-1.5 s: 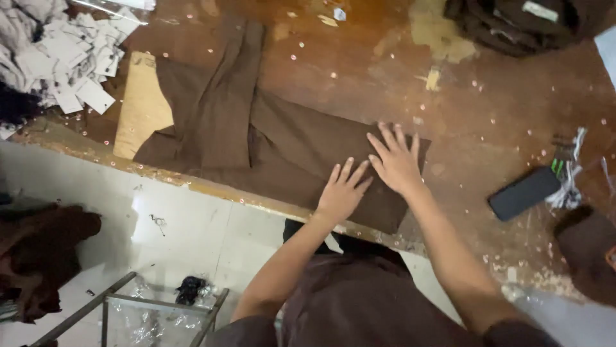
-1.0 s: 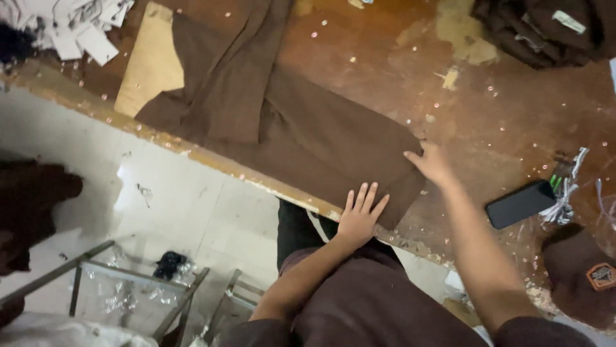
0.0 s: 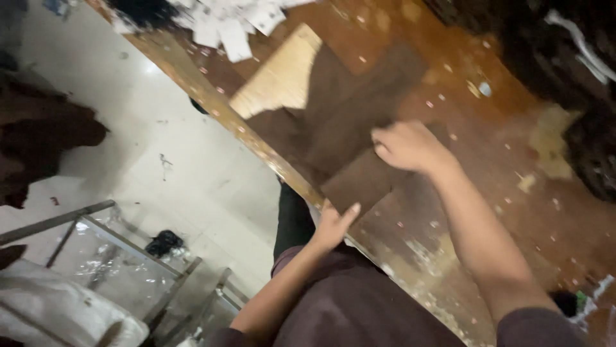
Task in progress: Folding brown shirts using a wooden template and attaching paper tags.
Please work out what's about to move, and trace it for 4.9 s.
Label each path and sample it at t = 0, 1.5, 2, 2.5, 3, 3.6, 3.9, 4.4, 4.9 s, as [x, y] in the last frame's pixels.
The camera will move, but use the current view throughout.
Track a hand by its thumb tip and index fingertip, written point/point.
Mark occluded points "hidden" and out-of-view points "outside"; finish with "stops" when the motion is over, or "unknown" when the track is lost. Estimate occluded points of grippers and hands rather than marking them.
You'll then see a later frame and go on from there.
brown shirt: [351, 135] [331, 136] [331, 136] [341, 137] [335, 119] [311, 75] [313, 71] [317, 63] [315, 73]
wooden folding board: [279, 79] [360, 194] [359, 200] [384, 215] [466, 190] stops
white paper tag: hidden hidden hidden hidden hidden hidden outside [299, 124] [316, 156]
left hand: [362, 202]/[358, 190] [262, 146]/[261, 144] [242, 135]/[245, 139] [320, 132]/[312, 114] [334, 138]/[337, 112] outside outside [312, 114]/[315, 112] [328, 155]/[334, 146]
right hand: [380, 148]/[378, 145] [378, 195]/[376, 194] [390, 228]/[386, 230] [414, 251]/[410, 253] [380, 145]/[400, 124] [299, 70]/[325, 50] [301, 67]/[326, 47] [323, 133]/[317, 138] [335, 162]/[331, 170]

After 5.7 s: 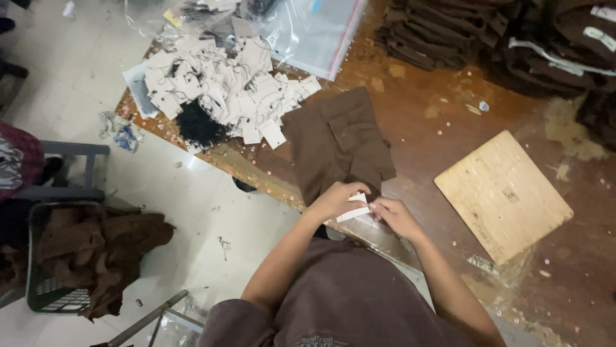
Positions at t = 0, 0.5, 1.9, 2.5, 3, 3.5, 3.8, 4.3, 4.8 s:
white paper tag: [354, 208] [388, 209] [358, 209] [354, 213] stops
left hand: [365, 204]/[369, 192] [353, 198]/[348, 192] [333, 172]/[333, 169] [355, 194]/[360, 177] [354, 195]/[361, 181] [353, 192]/[354, 174] stops
right hand: [371, 205]/[370, 215] [388, 190]/[390, 195] [369, 210]/[366, 203] [361, 197]/[362, 195] [360, 193]/[358, 193] stops

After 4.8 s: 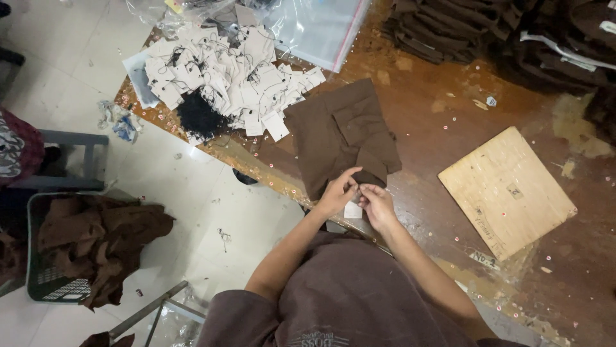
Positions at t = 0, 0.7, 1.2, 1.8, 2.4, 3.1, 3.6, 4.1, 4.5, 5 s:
brown shirt: [343, 135] [343, 135] [342, 137] [369, 134] [390, 122] [382, 165] [434, 152] outside outside outside
white paper tag: [352, 208] [352, 207] [361, 187] [371, 163] [371, 163] [384, 194] [443, 168] outside outside outside
left hand: [354, 187]/[361, 170] [359, 184]/[359, 174] [338, 188]/[341, 173] [345, 181]/[355, 169] [356, 158]/[365, 148] [364, 177]/[346, 156] [435, 141]/[423, 120] outside [504, 148]/[502, 128] outside
right hand: [361, 188]/[360, 186] [362, 190]/[365, 183] [371, 209]/[370, 206] [382, 181]/[386, 168] [403, 163]/[405, 154] [406, 174]/[416, 180] [469, 153]/[482, 143] outside [583, 170]/[589, 162] outside

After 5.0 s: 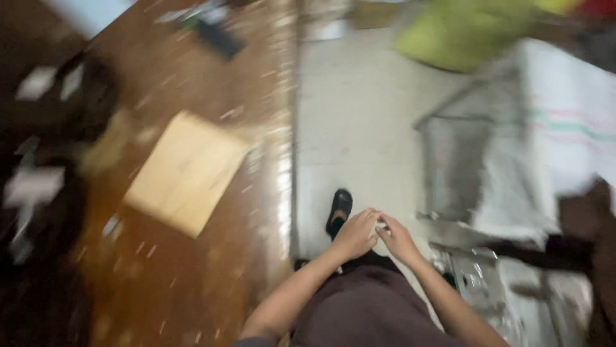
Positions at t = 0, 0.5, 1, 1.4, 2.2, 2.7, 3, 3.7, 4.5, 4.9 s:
wooden folding board: [188, 173] [188, 173] [188, 173] [188, 173] [188, 173] [188, 173] [188, 173] hidden hidden [214, 301]
brown shirt: [592, 222] [592, 222] outside outside [388, 138] [211, 231] [223, 238] [199, 218] [191, 226] [197, 222]
left hand: [377, 237]/[382, 215] [545, 293]/[552, 293] [615, 303]/outside outside [347, 205]/[347, 214] outside [215, 287]/[199, 283] [143, 286]/[120, 295] [175, 274]/[157, 276] outside
right hand: [376, 227]/[378, 215] [511, 301]/[514, 295] outside outside [451, 60]/[446, 59] [133, 301]/[110, 306] [212, 198]/[206, 178] [206, 110]/[203, 96] [182, 180]/[187, 172] [214, 261]/[212, 257]

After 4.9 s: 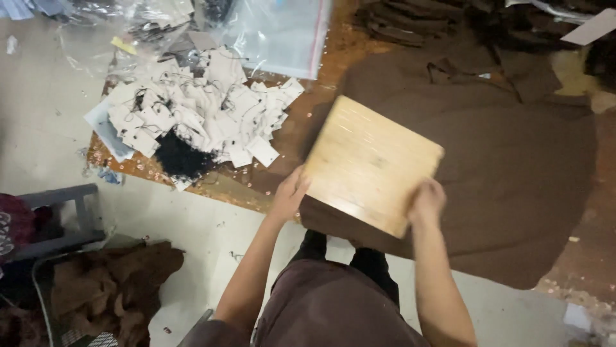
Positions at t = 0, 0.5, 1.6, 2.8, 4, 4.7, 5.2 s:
wooden folding board: [373, 166] [313, 131] stops
brown shirt: [462, 164] [462, 164] [457, 153] [442, 163] [436, 178] [425, 180] [403, 166]
left hand: [310, 179]/[307, 165] [277, 222]/[279, 217] [294, 189]/[274, 178] [404, 62]/[384, 44] [379, 131]/[377, 137] [437, 152]/[428, 139] [559, 246]/[560, 227]
right hand: [421, 182]/[423, 178] [473, 295]/[467, 300] [516, 244]/[528, 252] [576, 106]/[587, 92] [428, 140]/[436, 123] [613, 217]/outside [599, 210]/[598, 193]

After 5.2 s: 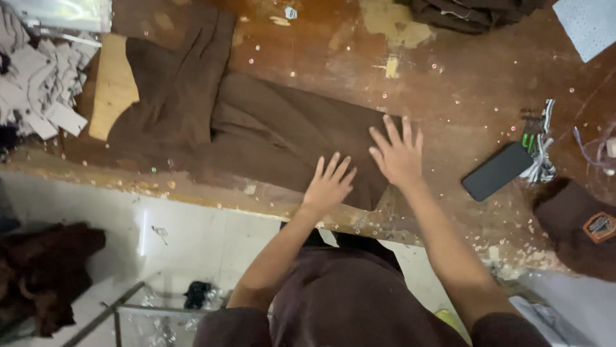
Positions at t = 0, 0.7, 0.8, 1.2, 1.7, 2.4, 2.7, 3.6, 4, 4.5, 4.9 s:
wooden folding board: [114, 87] [114, 87] [114, 87] [114, 87] [103, 65] [239, 159] [282, 147] [322, 98] stops
brown shirt: [255, 120] [215, 131] [203, 124] [114, 109] [99, 94] [137, 122] [147, 129] [78, 82] [67, 76] [69, 90] [124, 89]
white paper tag: hidden hidden hidden hidden hidden hidden hidden hidden outside [90, 112] [229, 132]
left hand: [351, 188]/[354, 170] [286, 185]/[293, 187] [276, 184]/[259, 177] [108, 139]/[138, 157] [74, 127]/[74, 134] [160, 179]/[154, 177] [148, 171]/[142, 176] [12, 72]/outside outside [89, 127]/[102, 124] [164, 135]/[167, 137]
right hand: [372, 148]/[373, 130] [335, 160]/[315, 148] [324, 152]/[314, 146] [111, 82]/[114, 83] [149, 61]/[163, 44] [242, 156]/[246, 159] [289, 163]/[290, 161] [113, 96]/[117, 72] [109, 90]/[107, 62] [189, 120]/[184, 130] [193, 143]/[195, 132]

